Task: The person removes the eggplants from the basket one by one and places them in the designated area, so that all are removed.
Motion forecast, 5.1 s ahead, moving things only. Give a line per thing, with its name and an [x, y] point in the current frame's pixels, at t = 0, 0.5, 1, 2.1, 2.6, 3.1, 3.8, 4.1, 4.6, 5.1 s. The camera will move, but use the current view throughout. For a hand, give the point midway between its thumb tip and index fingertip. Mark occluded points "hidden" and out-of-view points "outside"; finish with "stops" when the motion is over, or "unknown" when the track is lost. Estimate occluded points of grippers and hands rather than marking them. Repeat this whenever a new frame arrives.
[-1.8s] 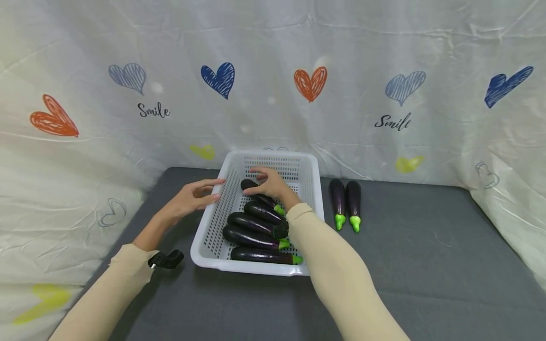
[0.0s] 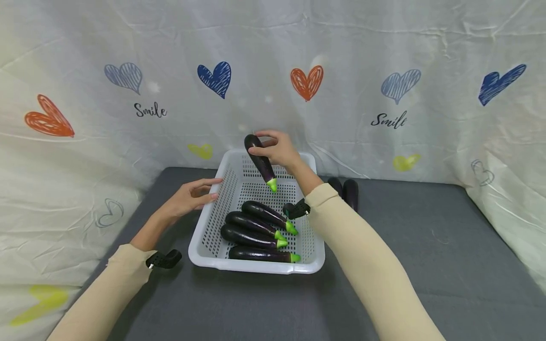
purple eggplant with green stem: [260, 160] [269, 157] [281, 155] [319, 162] [338, 169] [349, 178] [359, 196] [368, 202] [376, 206] [378, 204]
right hand: [251, 142] [261, 136] [274, 134] [316, 139] [336, 145] [348, 156] [358, 174] [365, 182] [376, 187] [379, 186]

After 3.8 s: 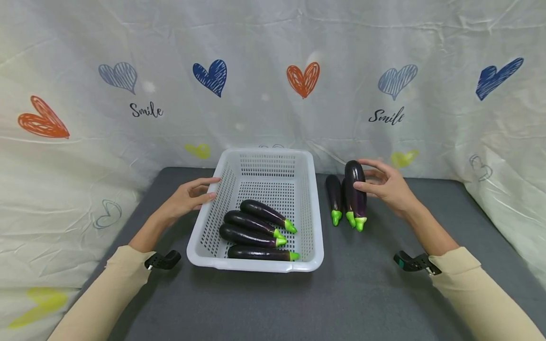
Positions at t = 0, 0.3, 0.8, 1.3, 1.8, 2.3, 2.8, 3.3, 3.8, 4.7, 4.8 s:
purple eggplant with green stem: [357, 193] [368, 199] [378, 202] [378, 201] [371, 199] [366, 198] stops
right hand: [356, 172] [363, 179] [374, 184] [377, 183] [373, 181] [371, 183] [368, 184] [374, 181] [379, 168] [328, 157] [323, 156]

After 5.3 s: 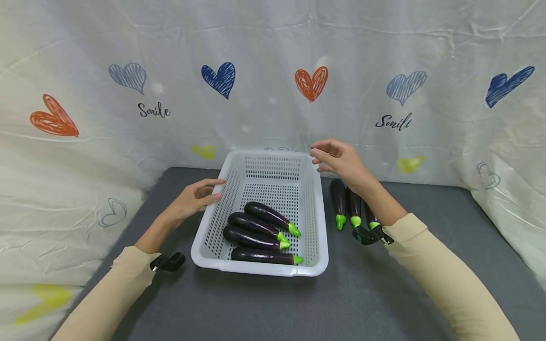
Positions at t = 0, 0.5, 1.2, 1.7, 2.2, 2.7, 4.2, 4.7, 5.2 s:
purple eggplant with green stem: [270, 216] [270, 216] [270, 216] [270, 216] [270, 216] [270, 216] [269, 215] [264, 205] [260, 192]
right hand: [310, 151] [296, 144] [265, 151] [250, 158] [248, 165] [247, 172] [247, 206] [245, 188] [246, 169]

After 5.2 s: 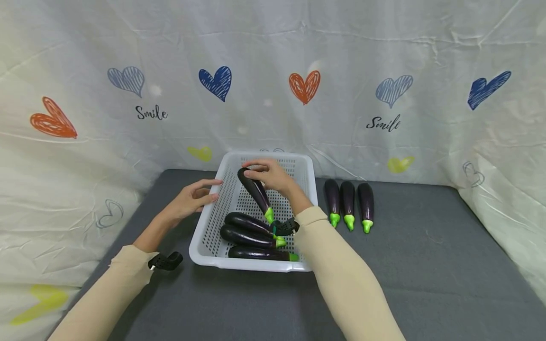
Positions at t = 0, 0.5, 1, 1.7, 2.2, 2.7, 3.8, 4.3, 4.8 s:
purple eggplant with green stem: [256, 192] [263, 183] [268, 176] [289, 167] [309, 165] [322, 174] [346, 192] [359, 197] [369, 203]
right hand: [243, 170] [253, 159] [261, 157] [286, 148] [307, 146] [322, 153] [347, 173] [362, 180] [372, 187]

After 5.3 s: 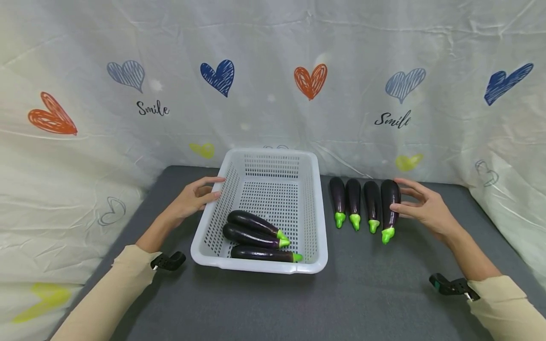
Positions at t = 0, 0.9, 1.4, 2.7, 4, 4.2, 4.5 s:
right hand: [392, 193] [395, 191] [392, 191] [392, 183] [325, 192] [313, 195] [293, 202]

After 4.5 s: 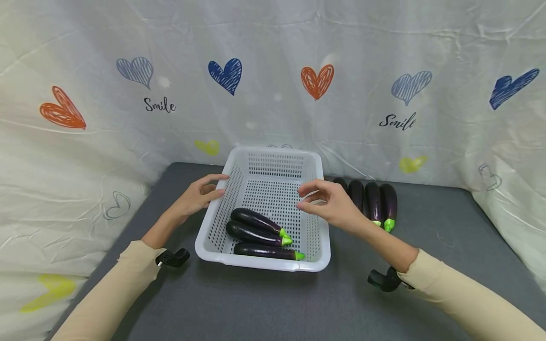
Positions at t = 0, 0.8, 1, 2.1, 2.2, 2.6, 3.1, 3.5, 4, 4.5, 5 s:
purple eggplant with green stem: [258, 221] [258, 221] [258, 221] [258, 221] [258, 221] [258, 221] [258, 221] [259, 221] [258, 218] [260, 206] [261, 199]
right hand: [297, 200] [267, 188] [260, 180] [234, 175] [233, 176] [241, 189] [238, 203] [237, 210] [238, 206] [242, 190] [248, 177]

